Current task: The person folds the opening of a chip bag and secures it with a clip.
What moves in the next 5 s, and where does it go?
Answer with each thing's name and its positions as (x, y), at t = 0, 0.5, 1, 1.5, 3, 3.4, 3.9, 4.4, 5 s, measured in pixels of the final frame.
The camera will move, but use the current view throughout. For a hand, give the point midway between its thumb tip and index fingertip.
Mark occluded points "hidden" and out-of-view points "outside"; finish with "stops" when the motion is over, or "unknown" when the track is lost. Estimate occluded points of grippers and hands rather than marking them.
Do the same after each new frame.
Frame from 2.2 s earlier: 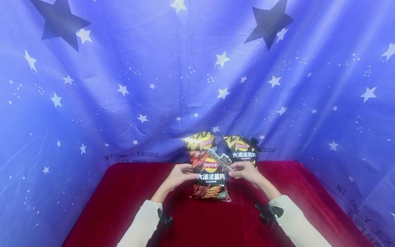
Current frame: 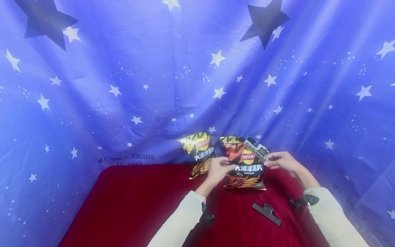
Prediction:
red and black chip bag with a clear clip: (246, 167) (248, 169) (248, 170) (249, 170) (265, 165) (262, 169) stops
left hand: (240, 164) (241, 165) (242, 166) (242, 166) (259, 165) (257, 166) (253, 169) (253, 169) (245, 164)
right hand: (270, 163) (271, 164) (271, 165) (271, 164) (289, 160) (286, 163) (281, 166) (281, 162) (284, 151)

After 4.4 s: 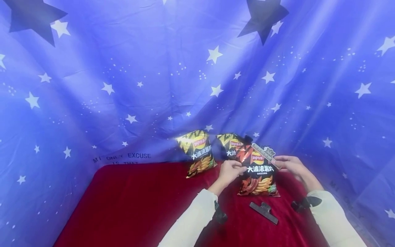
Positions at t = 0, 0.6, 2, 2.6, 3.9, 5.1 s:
left hand: (250, 168) (243, 163) (185, 144) (190, 151) (192, 153) (189, 154)
right hand: (279, 161) (282, 149) (225, 136) (220, 144) (215, 149) (219, 153)

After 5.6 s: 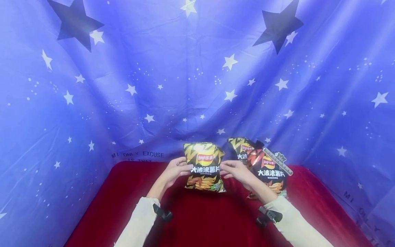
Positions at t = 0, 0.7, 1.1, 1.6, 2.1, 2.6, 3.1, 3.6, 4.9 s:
yellow and black chip bag: (204, 167) (203, 174) (203, 173) (203, 173) (203, 174) (202, 175) (202, 175) (202, 175) (205, 176)
left hand: (196, 163) (194, 169) (194, 166) (192, 155) (209, 150) (209, 152) (207, 150) (207, 151) (206, 155)
right hand: (225, 166) (222, 174) (226, 169) (225, 165) (224, 166) (222, 166) (221, 168) (222, 168) (229, 167)

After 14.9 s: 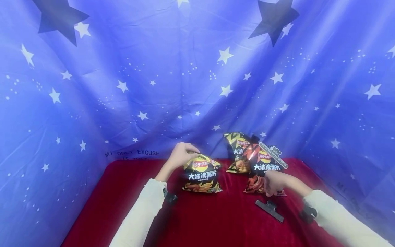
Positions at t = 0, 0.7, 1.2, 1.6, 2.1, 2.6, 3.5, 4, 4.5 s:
black bag clip: (270, 210) (270, 210) (271, 211) (272, 213) (272, 213) (270, 212) (251, 179) (245, 163) (241, 158)
right hand: (274, 195) (276, 202) (276, 204) (278, 207) (276, 207) (276, 206) (256, 175) (251, 159) (248, 153)

